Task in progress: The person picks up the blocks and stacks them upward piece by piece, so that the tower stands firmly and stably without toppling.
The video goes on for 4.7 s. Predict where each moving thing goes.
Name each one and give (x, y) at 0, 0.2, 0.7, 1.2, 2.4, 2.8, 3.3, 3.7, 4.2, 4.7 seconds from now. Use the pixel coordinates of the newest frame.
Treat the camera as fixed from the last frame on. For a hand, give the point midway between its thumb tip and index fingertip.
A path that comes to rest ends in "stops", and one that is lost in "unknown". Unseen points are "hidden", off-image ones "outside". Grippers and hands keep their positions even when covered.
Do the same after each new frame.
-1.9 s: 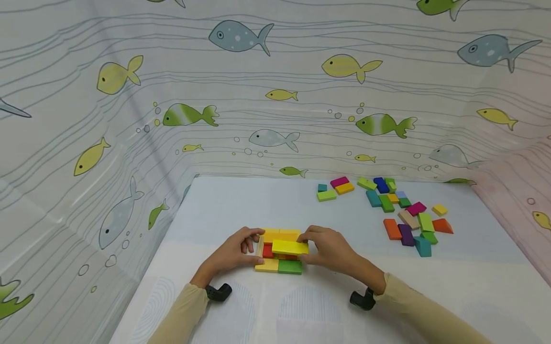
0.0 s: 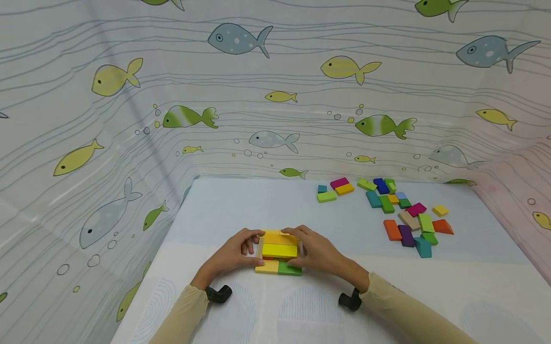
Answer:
light green block: (326, 197) (326, 197) (326, 197) (326, 201) (316, 210) (295, 222) (278, 239) (274, 242) stops
right hand: (279, 249) (283, 239) (321, 201) (327, 205) (310, 212) (288, 226) (270, 243) (267, 245) (271, 236) (328, 195)

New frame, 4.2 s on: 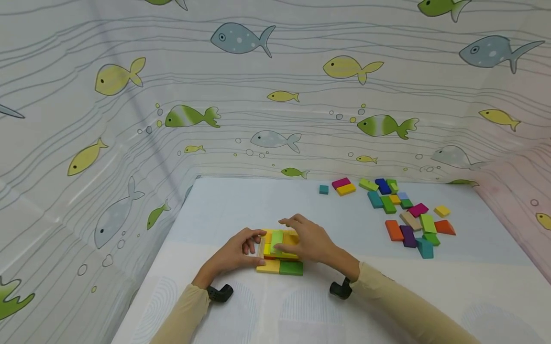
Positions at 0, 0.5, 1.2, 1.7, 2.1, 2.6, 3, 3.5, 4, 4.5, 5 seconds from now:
golden yellow block: (346, 189) (346, 189) (346, 189) (346, 190) (342, 192) (327, 202) (309, 216) (293, 235) (286, 243) stops
right hand: (273, 236) (330, 195) (345, 192) (345, 193) (340, 195) (323, 205) (305, 219) (289, 238) (283, 246) (302, 222) (362, 198)

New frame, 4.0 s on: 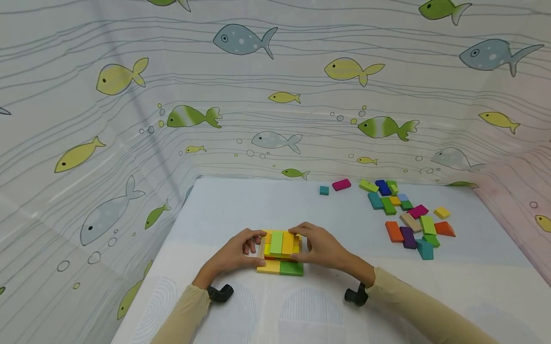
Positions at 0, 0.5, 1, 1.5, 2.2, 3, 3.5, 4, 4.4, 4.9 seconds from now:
teal rectangular block: (375, 201) (375, 201) (375, 201) (374, 200) (369, 202) (331, 206) (299, 224) (283, 234) stops
right hand: (283, 246) (303, 222) (362, 199) (371, 204) (370, 207) (331, 212) (300, 229) (283, 238) (283, 238) (308, 209)

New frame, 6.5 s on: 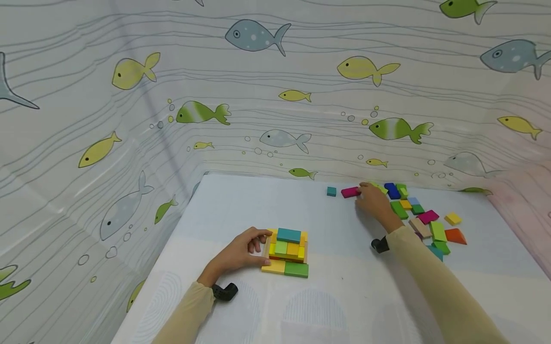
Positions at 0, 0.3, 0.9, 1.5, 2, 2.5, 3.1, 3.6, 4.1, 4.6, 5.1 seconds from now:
magenta rectangular block: (350, 192) (348, 194) (346, 197) (339, 203) (322, 218) (296, 243) (288, 246) stops
right hand: (353, 197) (353, 198) (348, 201) (340, 207) (324, 223) (298, 248) (290, 250) (286, 243) (340, 232) (399, 238) (397, 246)

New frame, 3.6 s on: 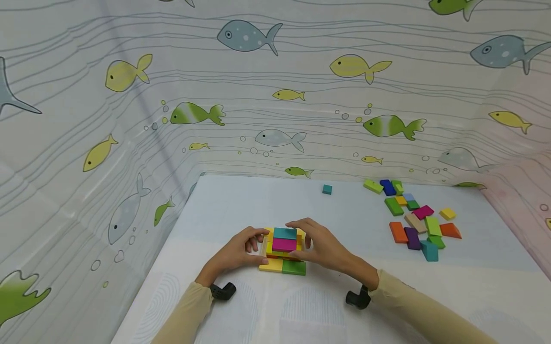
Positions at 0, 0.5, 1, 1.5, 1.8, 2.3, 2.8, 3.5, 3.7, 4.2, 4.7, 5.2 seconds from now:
orange rectangular block: hidden (398, 232) (398, 231) (392, 233) (384, 235) (364, 227) (328, 225) (290, 230) (286, 232) stops
right hand: (282, 241) (335, 229) (395, 235) (393, 242) (386, 242) (366, 231) (329, 229) (290, 234) (285, 235) (299, 230) (386, 233) (410, 244)

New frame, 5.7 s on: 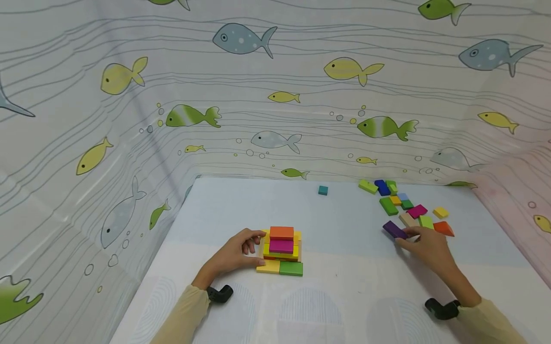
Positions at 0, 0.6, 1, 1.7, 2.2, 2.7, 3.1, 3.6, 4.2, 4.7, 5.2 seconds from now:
purple block: (395, 231) (367, 224) (346, 227) (306, 241) (287, 246) (281, 244) stops
right hand: (397, 240) (368, 229) (348, 233) (308, 248) (288, 250) (282, 249) (278, 242) (300, 231) (388, 218) (413, 227) (414, 233)

